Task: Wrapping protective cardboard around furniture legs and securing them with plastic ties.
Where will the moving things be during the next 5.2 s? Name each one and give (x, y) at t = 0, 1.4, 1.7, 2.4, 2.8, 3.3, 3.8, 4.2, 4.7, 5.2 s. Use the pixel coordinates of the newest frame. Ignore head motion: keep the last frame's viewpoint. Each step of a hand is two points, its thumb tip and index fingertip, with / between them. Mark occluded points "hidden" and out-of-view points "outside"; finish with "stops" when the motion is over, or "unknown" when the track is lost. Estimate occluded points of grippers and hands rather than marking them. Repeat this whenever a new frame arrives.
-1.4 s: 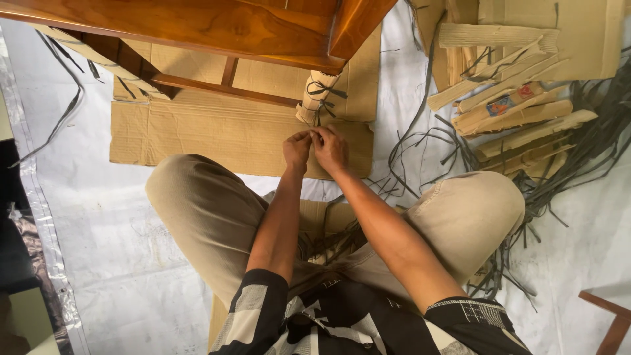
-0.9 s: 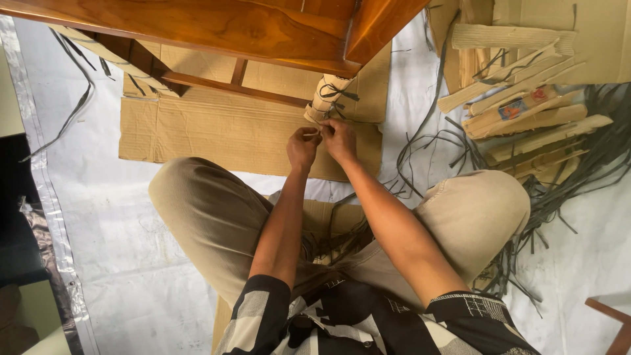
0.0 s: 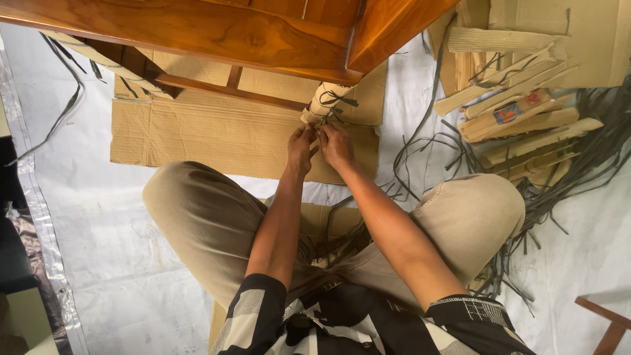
left hand: (309, 126)/(313, 124) (310, 134)/(308, 133) (307, 131)/(306, 132) (302, 131)/(302, 133) (321, 135)/(321, 135) (320, 140)/(318, 139) (315, 143)/(319, 139) (313, 132)/(313, 128) (314, 124)/(315, 126) (313, 124)/(317, 128)
right hand: (318, 132)/(318, 131) (329, 127)/(331, 126) (331, 124)/(334, 125) (336, 125)/(338, 125) (322, 148)/(320, 145) (320, 132)/(323, 132) (319, 131)/(319, 130) stops

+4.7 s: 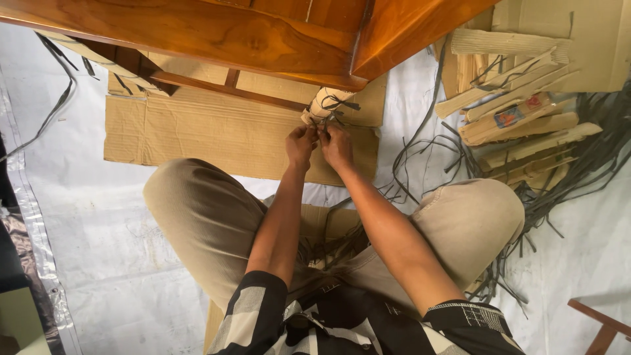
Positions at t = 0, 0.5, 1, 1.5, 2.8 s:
right hand: (316, 131)/(319, 132) (319, 131)/(318, 129) (318, 133)/(317, 128) (318, 134)/(316, 130) (326, 123)/(330, 118)

